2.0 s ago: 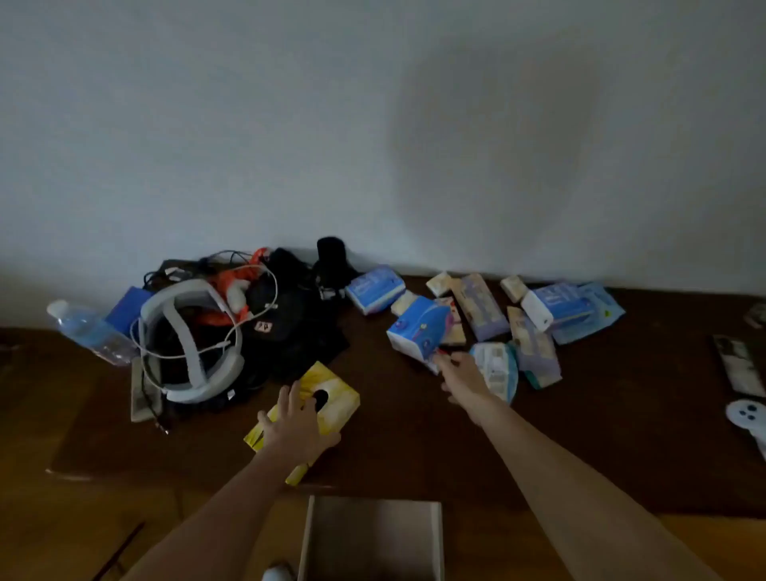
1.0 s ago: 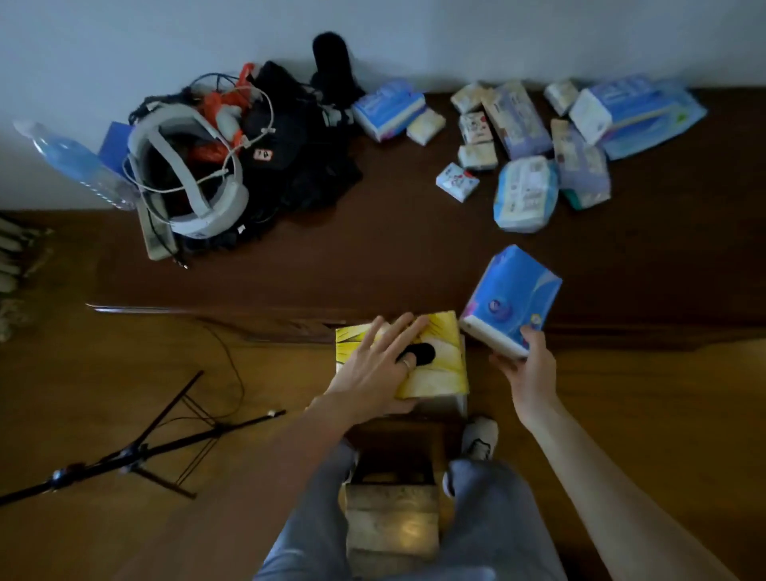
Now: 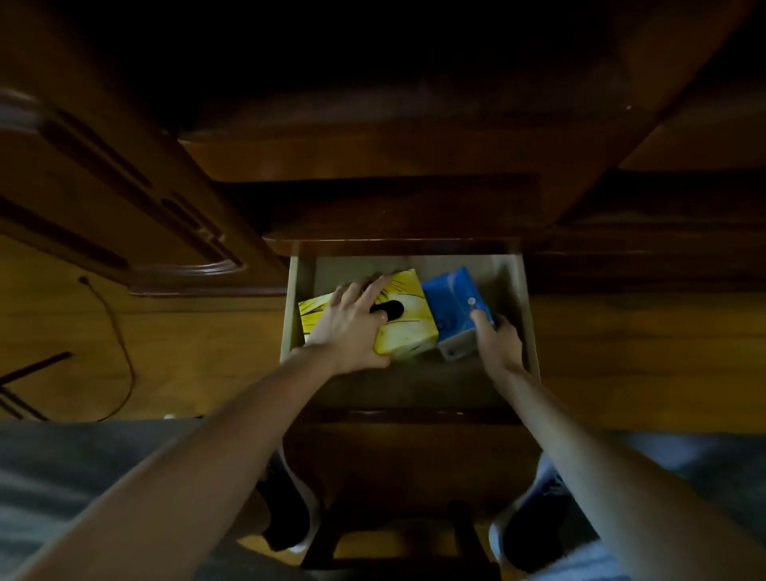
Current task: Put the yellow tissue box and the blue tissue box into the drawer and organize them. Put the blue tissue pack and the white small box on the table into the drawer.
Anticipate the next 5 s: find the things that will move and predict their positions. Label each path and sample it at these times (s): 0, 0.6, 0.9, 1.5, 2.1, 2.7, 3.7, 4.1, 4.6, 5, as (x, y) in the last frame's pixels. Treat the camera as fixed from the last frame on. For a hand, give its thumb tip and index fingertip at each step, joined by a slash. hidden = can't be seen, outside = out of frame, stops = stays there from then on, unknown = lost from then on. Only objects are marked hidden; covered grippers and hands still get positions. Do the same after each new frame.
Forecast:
yellow tissue box: (369, 317) (352, 365) (350, 367) (352, 373) stops
blue tissue box: (456, 311) (455, 343) (444, 361) (457, 356) (430, 374) stops
left hand: (393, 359)/(384, 322) (374, 399)/(367, 348) (384, 382)/(356, 341) (368, 400)/(370, 330) (373, 397)/(365, 332) (344, 345)/(324, 310) (338, 210)/(329, 205) outside outside outside
right hand: (471, 310)/(478, 317) (479, 339)/(487, 347) (462, 368)/(468, 371) (452, 350)/(454, 310) (418, 375)/(430, 330) (397, 391)/(420, 321) (477, 178)/(480, 85) outside outside outside

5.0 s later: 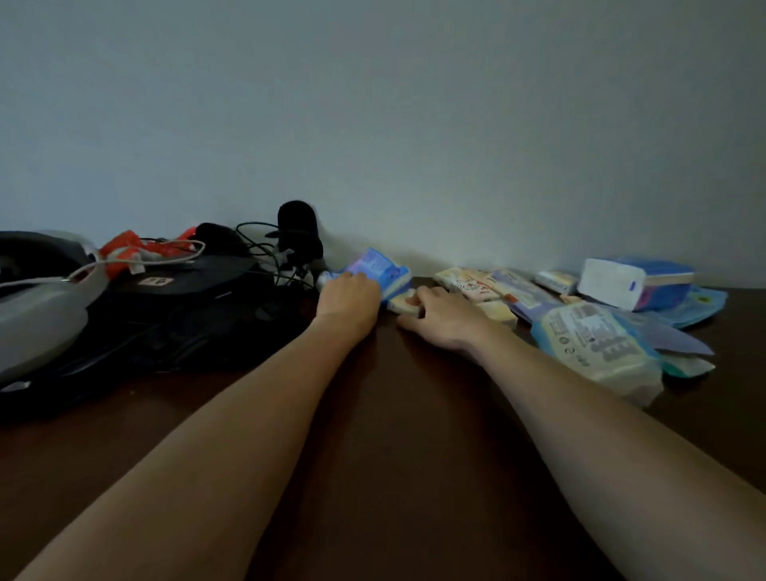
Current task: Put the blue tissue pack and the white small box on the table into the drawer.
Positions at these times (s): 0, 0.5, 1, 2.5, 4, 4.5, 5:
soft blue tissue pack: (372, 276) (387, 442) outside outside outside stops
small cream tissue packet: (403, 302) (473, 491) outside outside outside outside outside
left hand: (363, 294)/(363, 290) (384, 491)/(366, 478) outside outside outside outside outside
right hand: (397, 318)/(414, 302) (442, 515)/(466, 440) outside outside outside outside outside

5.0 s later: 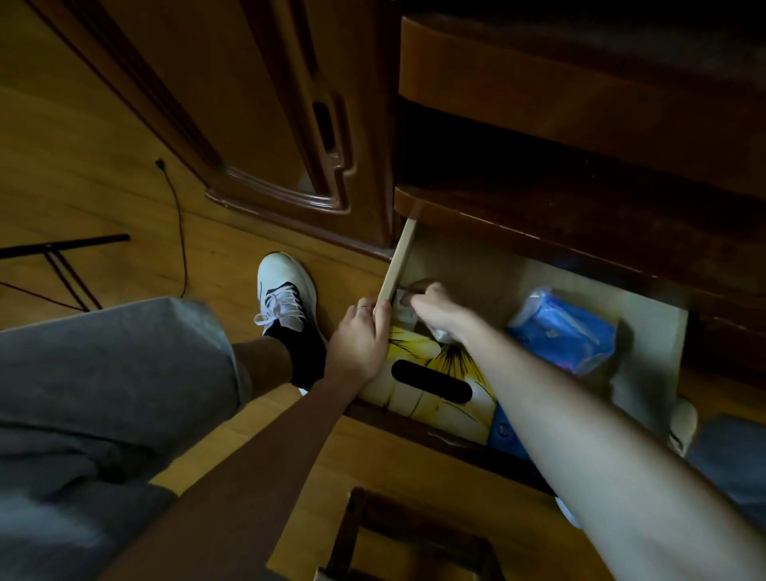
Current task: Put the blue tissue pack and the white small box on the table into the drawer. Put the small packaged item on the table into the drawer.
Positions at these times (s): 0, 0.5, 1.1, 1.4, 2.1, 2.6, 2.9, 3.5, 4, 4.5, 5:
small pale blue patterned tissue packet: (440, 331) (441, 310) (433, 315) (439, 319) stops
small red-patterned tissue packet: outside outside outside outside outside outside outside hidden hidden outside (503, 350)
small cream tissue packet: hidden hidden hidden hidden hidden outside outside hidden hidden outside (526, 359)
small cream tissue packet: hidden hidden hidden hidden hidden hidden hidden hidden hidden outside (422, 362)
left hand: (381, 302)/(380, 312) (380, 301)/(378, 307) (384, 301)/(379, 311) (441, 252)/(425, 232) unknown
right hand: (410, 299)/(417, 304) (448, 313)/(453, 283) (437, 321)/(436, 290) (517, 313)/(507, 264) unknown

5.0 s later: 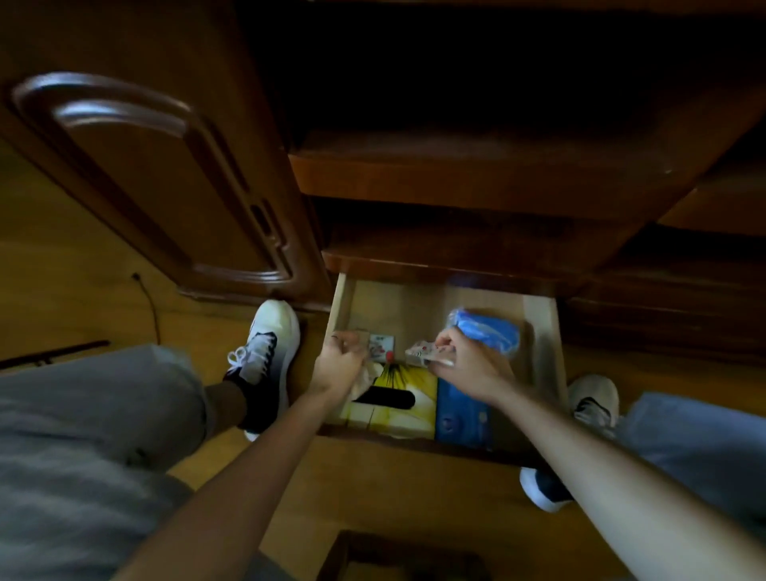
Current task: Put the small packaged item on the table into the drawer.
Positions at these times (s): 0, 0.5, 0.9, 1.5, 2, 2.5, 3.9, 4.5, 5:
small red-patterned tissue packet: (425, 352) (412, 346) (404, 351) stops
small cream tissue packet: (446, 357) (440, 356) (436, 356) (430, 355) (409, 315) (362, 310) stops
small cream tissue packet: (365, 375) (361, 367) (360, 373) (367, 363) (367, 341) (334, 322) (387, 312) stops
left hand: (358, 350)/(359, 345) (357, 360)/(364, 342) (359, 363)/(365, 348) (366, 349)/(370, 340) (368, 347)/(367, 327) (342, 325)/(332, 311) (324, 339)/(323, 315) (328, 345)/(324, 318) (415, 236)/(428, 213)
right hand: (425, 364)/(436, 350) (413, 329)/(420, 315) (402, 360)/(415, 348) (416, 348)/(421, 343) (406, 330)/(412, 308) (377, 308)/(374, 303) (395, 313)/(400, 294) (417, 314)/(417, 297) (501, 263)/(490, 253)

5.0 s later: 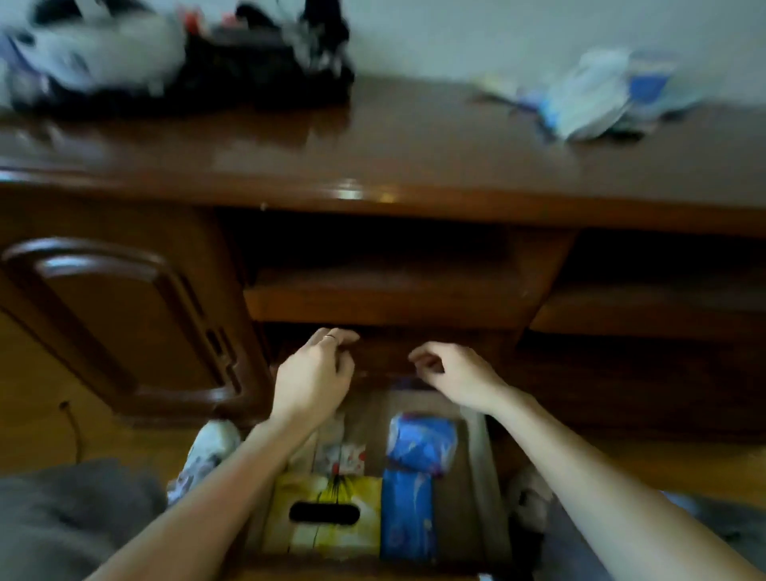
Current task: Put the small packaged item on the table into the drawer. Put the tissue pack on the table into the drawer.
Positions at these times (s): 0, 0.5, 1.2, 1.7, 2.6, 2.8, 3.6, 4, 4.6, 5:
light blue and white wipes pack: (583, 102) (583, 102) (417, 111) (416, 103) (413, 373) (385, 446) (386, 447) (387, 447) (403, 435) (421, 420)
purple and cream wipes pack: hidden (624, 81) (624, 81) (552, 73) (515, 381) (446, 441) (332, 437) (420, 432) (439, 418) (448, 414)
left hand: (344, 353)/(354, 334) (428, 133)/(436, 119) (482, 113)/(481, 106) (474, 110)/(472, 108) (381, 366)/(414, 367) (395, 425)/(383, 422) (324, 432)/(326, 445) (384, 409)/(382, 417) (407, 432)/(397, 426) (431, 406)/(440, 403)
right hand: (417, 369)/(409, 361) (561, 147)/(574, 104) (572, 114)/(598, 79) (542, 111)/(536, 105) (561, 405)/(541, 391) (483, 444)/(475, 460) (410, 417)/(412, 401) (423, 438)/(427, 441) (445, 441)/(450, 420) (476, 397)/(463, 393)

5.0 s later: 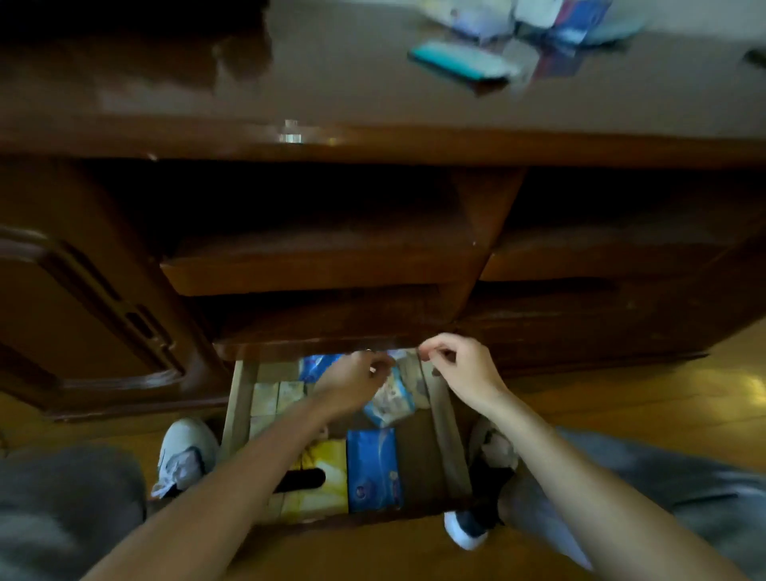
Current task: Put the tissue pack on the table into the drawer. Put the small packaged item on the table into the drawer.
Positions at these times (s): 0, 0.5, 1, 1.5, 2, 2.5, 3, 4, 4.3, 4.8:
small cream tissue packet: (494, 14) (494, 14) (494, 14) (469, 20) (464, 80) (410, 318) (423, 404) (329, 393) (316, 389) (315, 393)
flat teal and white wipes packet: (464, 60) (464, 60) (432, 42) (409, 32) (414, 85) (331, 329) (385, 400) (391, 391) stops
purple and cream wipes pack: (467, 16) (467, 16) (467, 16) (458, 37) (450, 17) (450, 17) hidden hidden hidden hidden
left hand: (386, 366)/(395, 363) (461, 12)/outside (452, 45)/(434, 40) (431, 31)/(420, 18) (464, 87)/(427, 80) (313, 350)/(324, 318) (370, 423)/(376, 376) (253, 421)/(239, 398) (258, 420)/(243, 399) (252, 420)/(238, 392)
right hand: (430, 353)/(417, 350) (515, 89)/(532, 50) (496, 14)/outside (460, 2)/(488, 8) (461, 91)/(457, 66) (399, 339)/(413, 296) (411, 412)/(428, 394) (326, 385)/(336, 393) (310, 386)/(320, 388) (317, 391)/(333, 369)

